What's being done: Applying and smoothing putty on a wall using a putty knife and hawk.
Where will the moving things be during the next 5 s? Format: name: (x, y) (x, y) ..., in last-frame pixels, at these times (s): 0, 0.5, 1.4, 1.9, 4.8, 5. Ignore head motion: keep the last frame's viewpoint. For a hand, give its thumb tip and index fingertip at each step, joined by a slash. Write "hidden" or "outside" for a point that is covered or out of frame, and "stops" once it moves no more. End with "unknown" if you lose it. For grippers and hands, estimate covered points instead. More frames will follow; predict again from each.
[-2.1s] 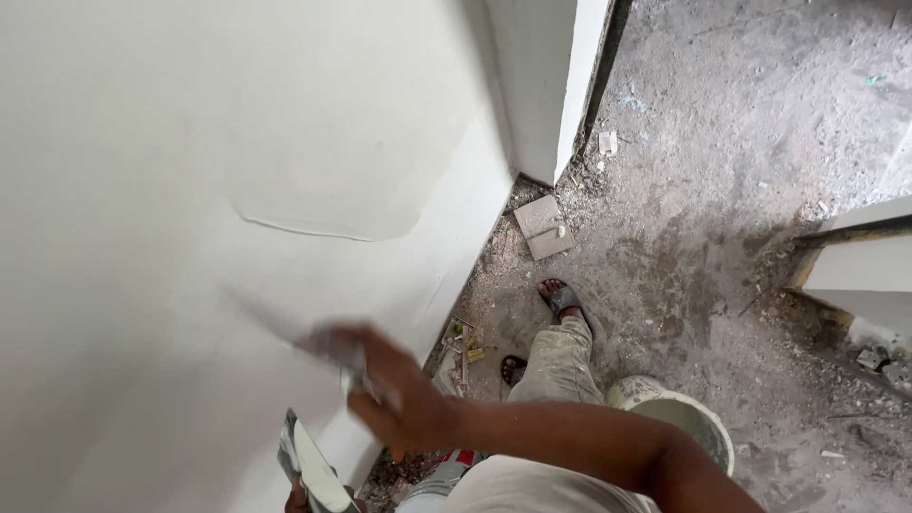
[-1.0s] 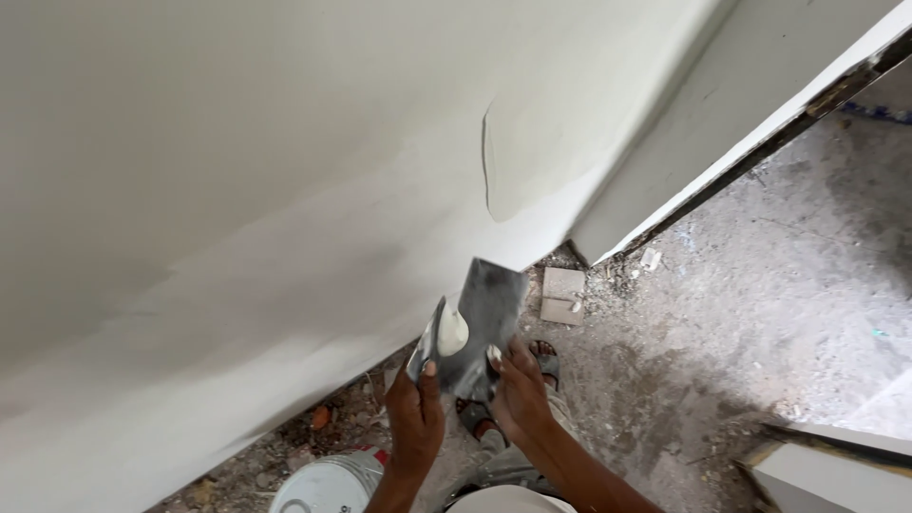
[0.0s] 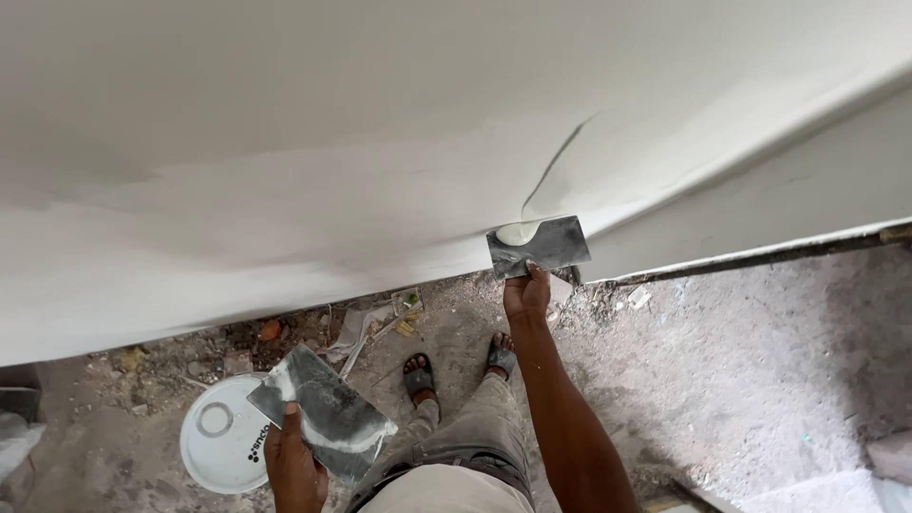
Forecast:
rectangular steel putty blade: (537, 245) (560, 227) (620, 113) (590, 297) (471, 342) (508, 332)
putty-smeared steel plate (hawk): (322, 413) (350, 395) (371, 363) (378, 381) hidden (395, 309)
left hand: (290, 408)/(300, 400) (322, 383)/(330, 378) (347, 352)/(356, 346) (348, 349)/(363, 342) unknown
right hand: (531, 263)/(538, 256) (551, 234)/(560, 231) (631, 106)/(614, 110) (580, 332)/(582, 314) (471, 388)/(463, 377) (514, 362)/(512, 338)

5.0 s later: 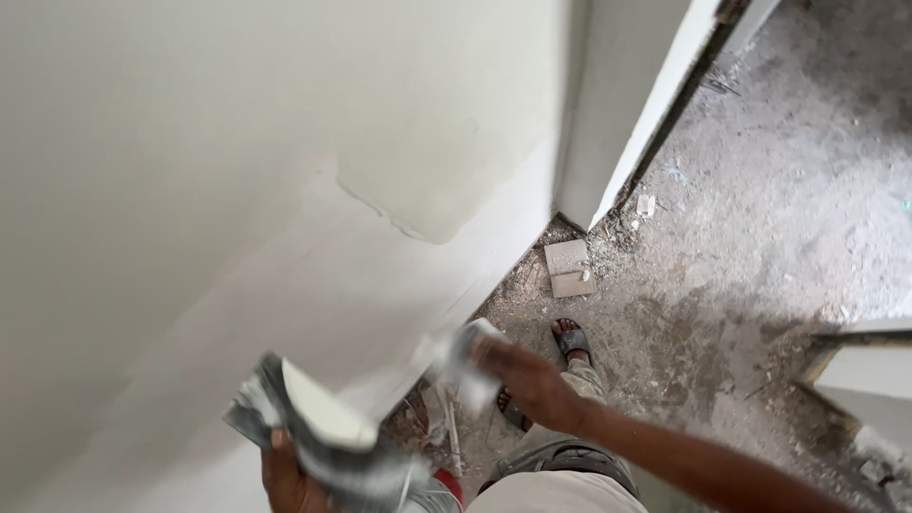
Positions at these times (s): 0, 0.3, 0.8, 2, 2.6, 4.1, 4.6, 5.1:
rectangular steel putty blade: (463, 363) (511, 333) (482, 284) outside (639, 444) (624, 394) (664, 430) (663, 493)
putty-smeared steel plate (hawk): (328, 435) (387, 357) (440, 408) (519, 403) (514, 383) hidden (504, 399) (532, 406)
left hand: (262, 501)/(276, 465) (366, 375)/(378, 367) (425, 408)/(438, 417) (511, 367)/(522, 363) (514, 360)/(518, 365) unknown
right hand: (489, 385)/(467, 369) (531, 361)/(534, 328) (496, 314)/(496, 275) outside (643, 456)/(650, 453) (639, 393)/(641, 390) (669, 444)/(670, 435) (671, 509)/(666, 486)

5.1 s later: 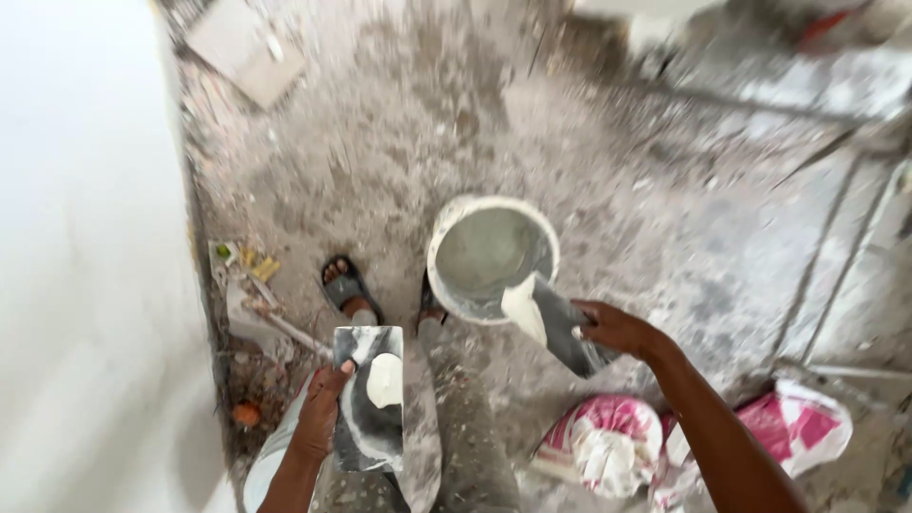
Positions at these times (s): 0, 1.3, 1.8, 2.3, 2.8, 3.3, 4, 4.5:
rectangular steel putty blade: (560, 325) (531, 452) outside (555, 396) (472, 444) (410, 372) (464, 411) (376, 449)
putty-smeared steel plate (hawk): (369, 398) (425, 493) outside outside outside (432, 477) outside outside
left hand: (344, 368)/(359, 363) (360, 479)/(406, 453) outside outside outside/(355, 504) (378, 489)/(398, 469) outside outside
right hand: (574, 334)/(559, 314) (548, 470)/(531, 466) outside (589, 394)/(580, 382) (502, 465)/(488, 411) (460, 407)/(448, 347) (485, 393)/(465, 385) (434, 470)/(414, 452)

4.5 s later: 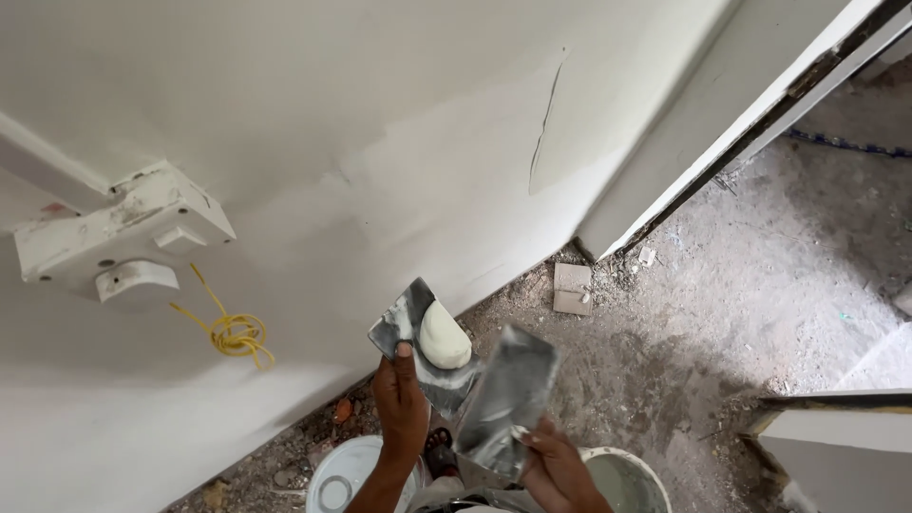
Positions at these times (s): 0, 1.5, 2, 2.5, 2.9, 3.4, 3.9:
rectangular steel putty blade: (507, 402) (519, 256) (509, 238) (503, 200) (484, 119) (541, 104) (412, 421)
putty-smeared steel plate (hawk): (428, 346) hidden hidden hidden (365, 436) (370, 423) (398, 350)
right hand: (525, 454)/(523, 431) (523, 278)/(521, 264) (506, 258)/(509, 248) (495, 209)/(503, 198) (471, 124)/(485, 125) (553, 128)/(546, 132) (447, 415)/(443, 407)

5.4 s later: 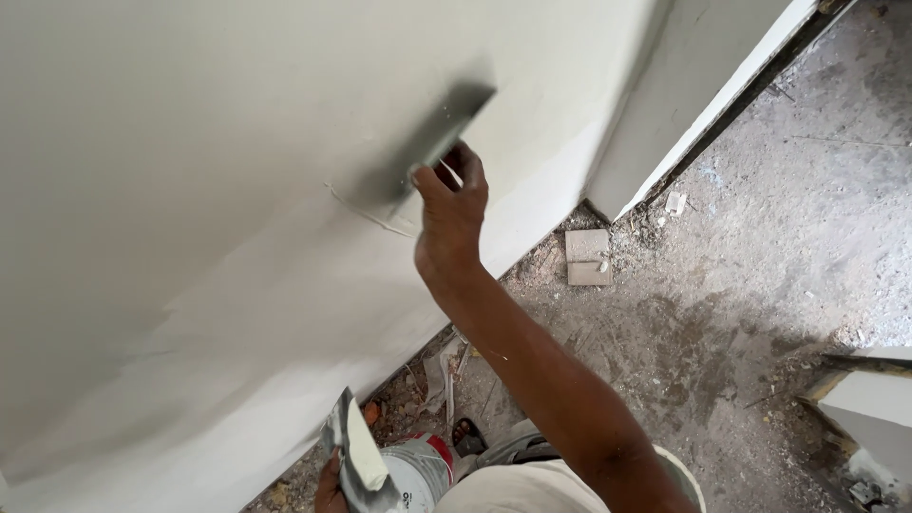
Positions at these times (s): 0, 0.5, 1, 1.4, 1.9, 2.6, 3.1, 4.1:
rectangular steel putty blade: (445, 147) (373, 95) (401, 439) (531, 313) (452, 297) (475, 225) (433, 189) (432, 286)
putty-smeared steel plate (hawk): hidden hidden hidden (376, 361) (411, 415) (350, 474) (371, 436) (386, 434)
right hand: (412, 174)/(439, 144) (342, 160)/(349, 140) (440, 451)/(412, 457) (542, 346)/(531, 324) (466, 323)/(459, 298) (474, 240)/(476, 230) (429, 200)/(445, 183) (433, 347)/(427, 326)

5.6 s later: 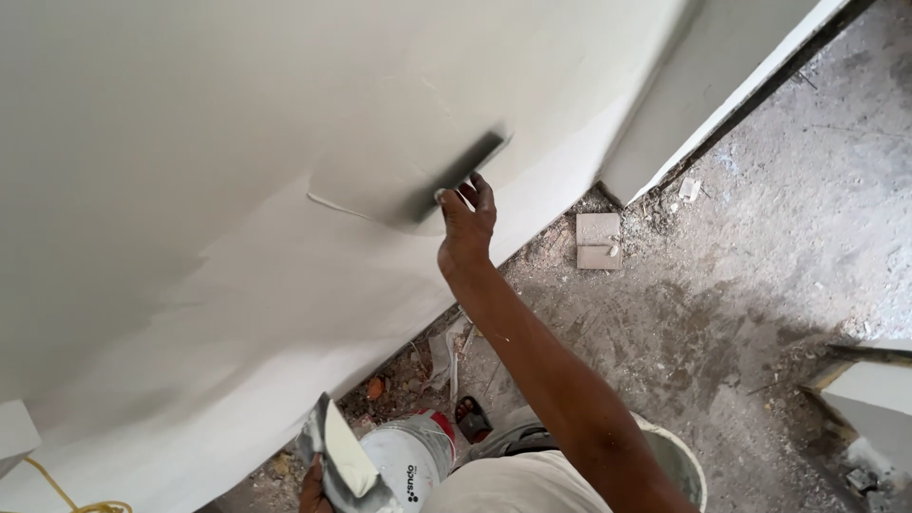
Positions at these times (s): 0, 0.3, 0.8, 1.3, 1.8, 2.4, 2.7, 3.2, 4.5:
rectangular steel putty blade: (463, 175) (420, 135) (345, 99) (385, 454) (509, 336) (473, 277) (478, 247) (455, 210) (436, 263)
putty-smeared steel plate (hawk): hidden (365, 453) (365, 430) (365, 402) (366, 367) (357, 437) (349, 467) (365, 458) (381, 428)
right hand: (439, 194)/(468, 170) (386, 160)/(426, 131) (317, 170)/(324, 134) (425, 475)/(391, 480) (524, 360)/(520, 338) (484, 298)/(481, 273) (481, 266)/(485, 246) (442, 225)/(462, 204) (448, 311)/(450, 262)

